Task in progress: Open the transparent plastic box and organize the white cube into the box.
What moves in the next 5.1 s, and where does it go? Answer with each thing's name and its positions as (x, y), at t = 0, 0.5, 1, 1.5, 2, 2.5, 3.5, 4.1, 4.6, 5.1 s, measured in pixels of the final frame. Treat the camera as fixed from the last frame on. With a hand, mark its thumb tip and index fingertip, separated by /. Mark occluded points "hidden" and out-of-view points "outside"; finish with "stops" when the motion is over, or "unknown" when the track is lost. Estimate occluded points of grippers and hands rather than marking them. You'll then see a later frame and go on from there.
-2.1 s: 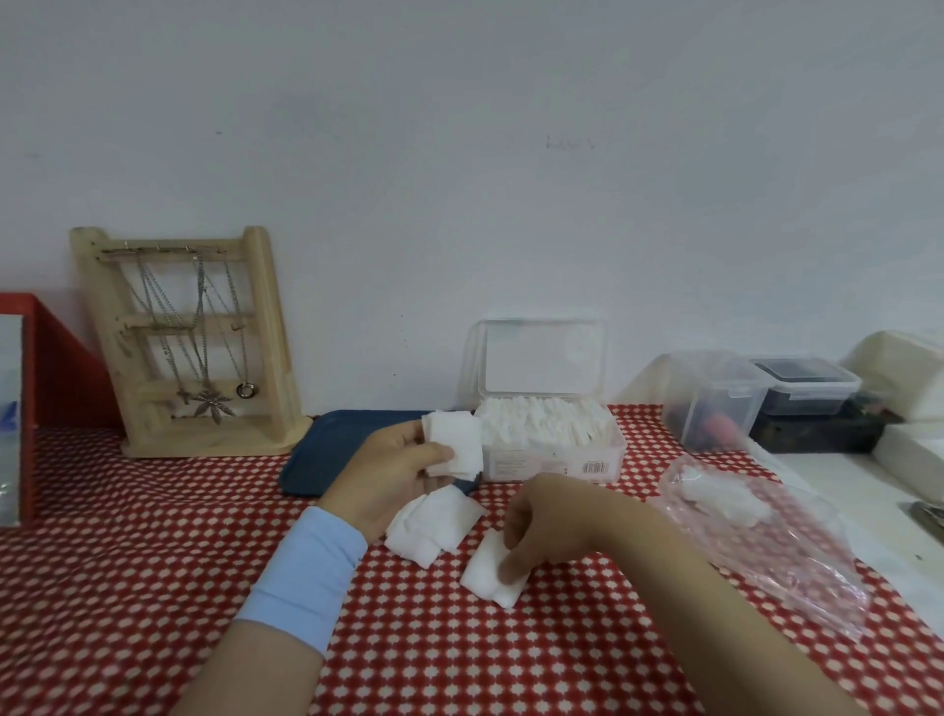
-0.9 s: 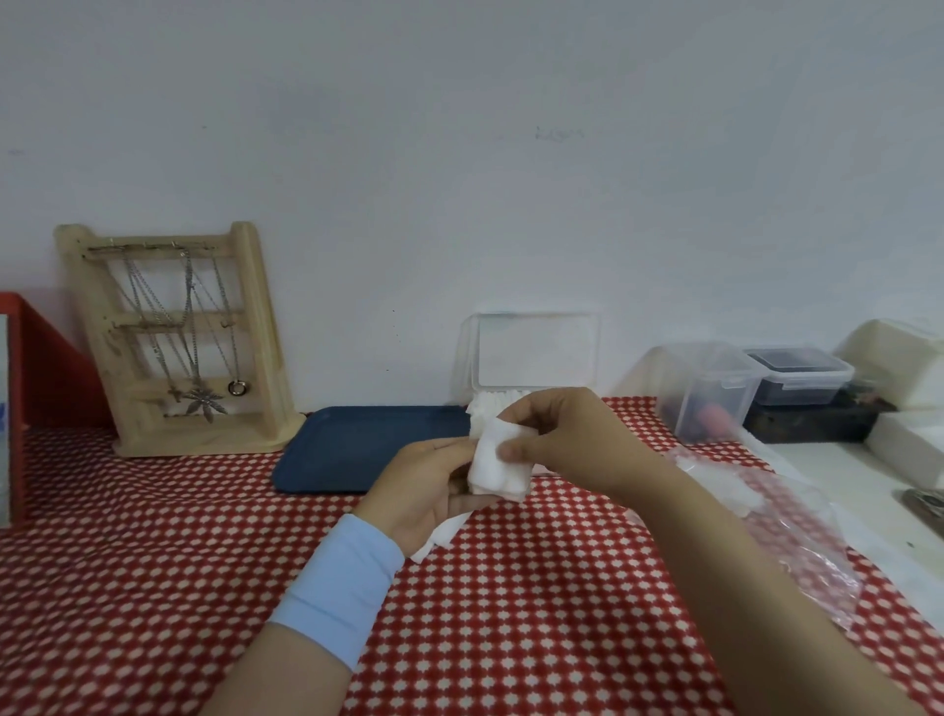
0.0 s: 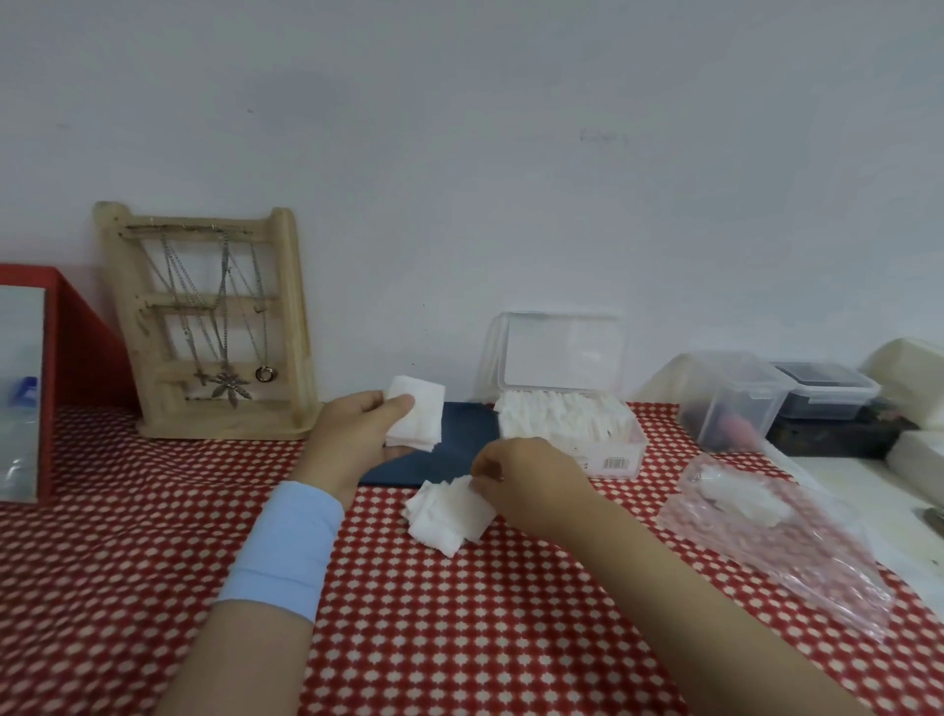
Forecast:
stack of white cotton pads: (415, 412) (429, 418) (489, 439) (520, 439) (618, 377) (614, 402) (588, 415) hidden hidden hidden
white cotton pad: (466, 506) (473, 485) (517, 429) hidden hidden hidden hidden hidden hidden hidden
left hand: (408, 398)/(411, 400) (419, 405)/(425, 407) (486, 422)/(493, 422) (517, 458)/(521, 431) (534, 385)/(516, 356) (586, 422)/(578, 433) (557, 398)/(567, 391) (557, 412)/(550, 385) (451, 431)/(470, 433) (445, 500)/(427, 504)
right hand: (472, 479)/(476, 475) (479, 479)/(493, 479) (522, 410)/(521, 409) (511, 428)/(522, 385) (624, 373)/(625, 368) (625, 403)/(638, 407) (627, 420)/(627, 436) (574, 417)/(574, 401) (506, 447)/(484, 454) (445, 512)/(450, 498)

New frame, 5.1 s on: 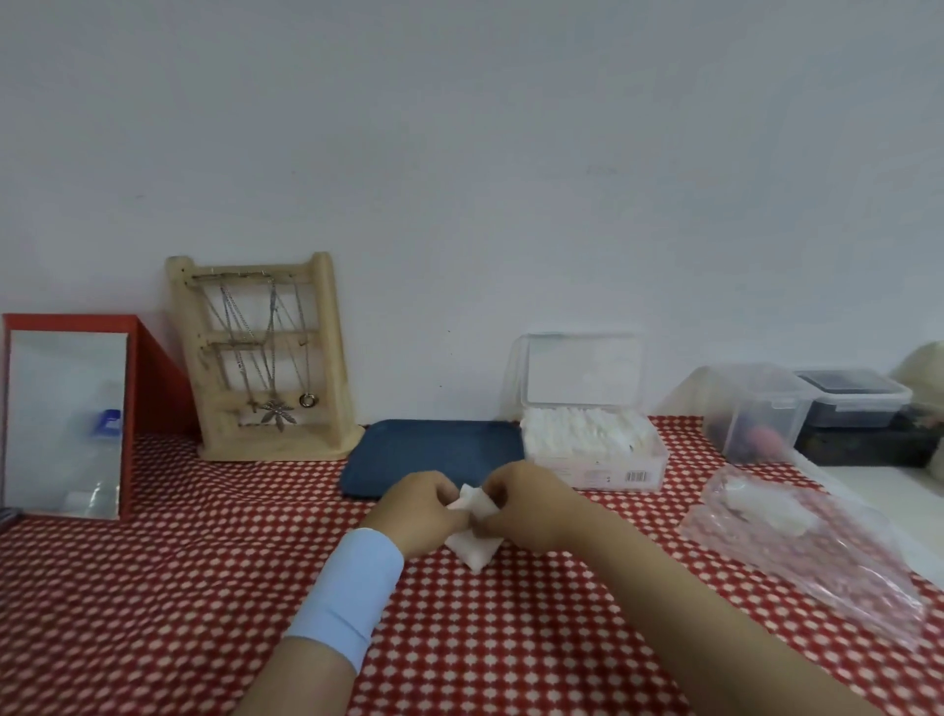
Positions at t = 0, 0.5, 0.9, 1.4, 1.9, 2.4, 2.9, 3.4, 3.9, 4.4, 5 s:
small bunch of white cotton pads: (474, 528) (550, 446) (550, 440) (563, 438) (558, 464) (553, 464) (554, 447) (551, 441) (551, 448) (631, 381) (643, 427)
left hand: (473, 513)/(456, 517) (541, 443)/(548, 439) (533, 437)/(541, 438) (528, 445)/(533, 445) (531, 427)/(544, 451) (543, 462)/(540, 430) (536, 452)/(535, 428) (535, 439)/(541, 437) (547, 455)/(549, 432) (573, 383)/(567, 367) (620, 440)/(623, 437)
right hand: (473, 523)/(478, 511) (550, 437)/(553, 423) (557, 435)/(574, 422) (583, 422)/(577, 418) (558, 450)/(558, 439) (561, 435)/(552, 445) (591, 405)/(580, 419) (564, 410)/(558, 422) (559, 433)/(546, 396) (641, 378)/(643, 381) (658, 431)/(676, 428)

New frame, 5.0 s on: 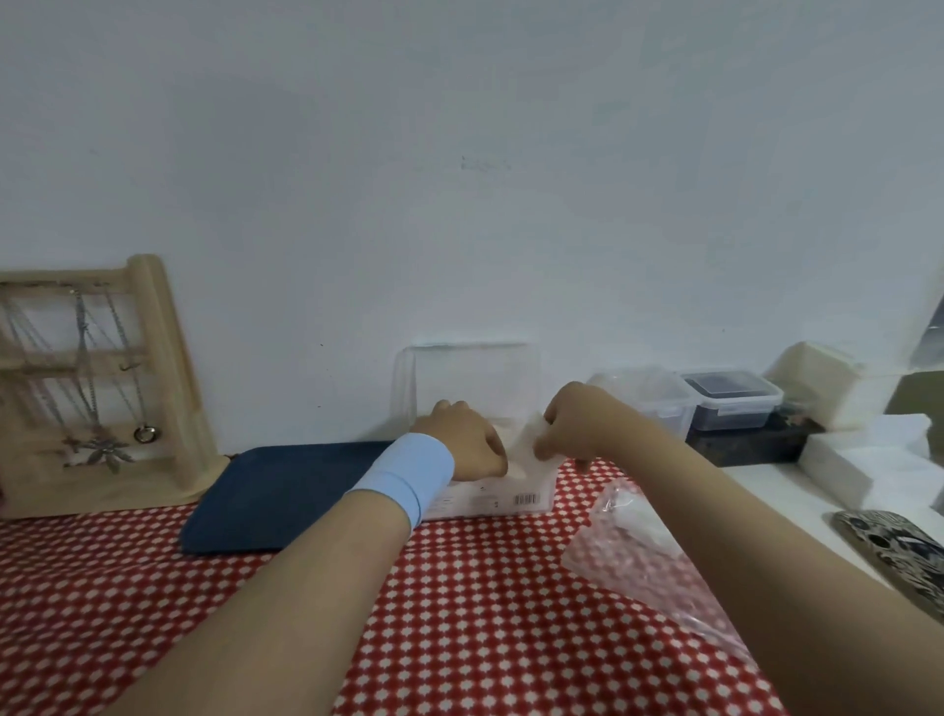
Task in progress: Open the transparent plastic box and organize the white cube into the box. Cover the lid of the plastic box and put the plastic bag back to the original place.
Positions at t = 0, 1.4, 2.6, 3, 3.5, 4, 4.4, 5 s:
transparent plastic box with hinged lid: (485, 468) (485, 468) (483, 468) (480, 469) (515, 471) (485, 465) stops
clear plastic bag with white pads: (642, 554) (642, 554) (642, 554) (642, 554) (642, 554) (688, 645) (459, 610) (276, 592)
left hand: (505, 463)/(511, 458) (464, 445)/(461, 416) (459, 437)/(464, 435) (457, 475)/(462, 439) (489, 464)/(505, 431) (556, 559)/(574, 479) (404, 436)/(403, 442) (252, 509)/(233, 473)
right hand: (545, 450)/(561, 447) (485, 449)/(496, 417) (530, 482)/(507, 434) (505, 481)/(493, 442) (533, 507)/(543, 464) (584, 530)/(589, 538) (511, 427)/(515, 410) (412, 458)/(429, 436)

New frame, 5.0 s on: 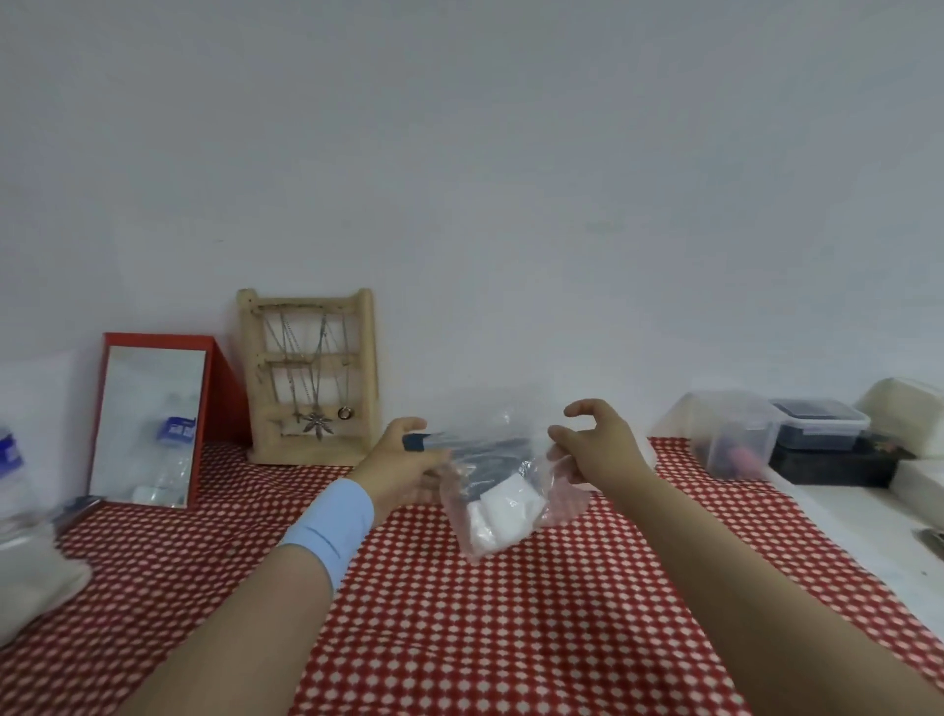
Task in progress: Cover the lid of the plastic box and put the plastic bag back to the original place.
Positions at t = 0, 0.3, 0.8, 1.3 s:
clear plastic bag with white pads: (499, 480) (466, 467) (433, 433) (429, 447)
left hand: (450, 452)/(431, 432) (437, 440)/(439, 434) (400, 414)/(410, 420) (413, 445)/(398, 397)
right hand: (555, 430)/(566, 417) (514, 428)/(511, 415) (477, 440)/(490, 440) (477, 444)/(477, 423)

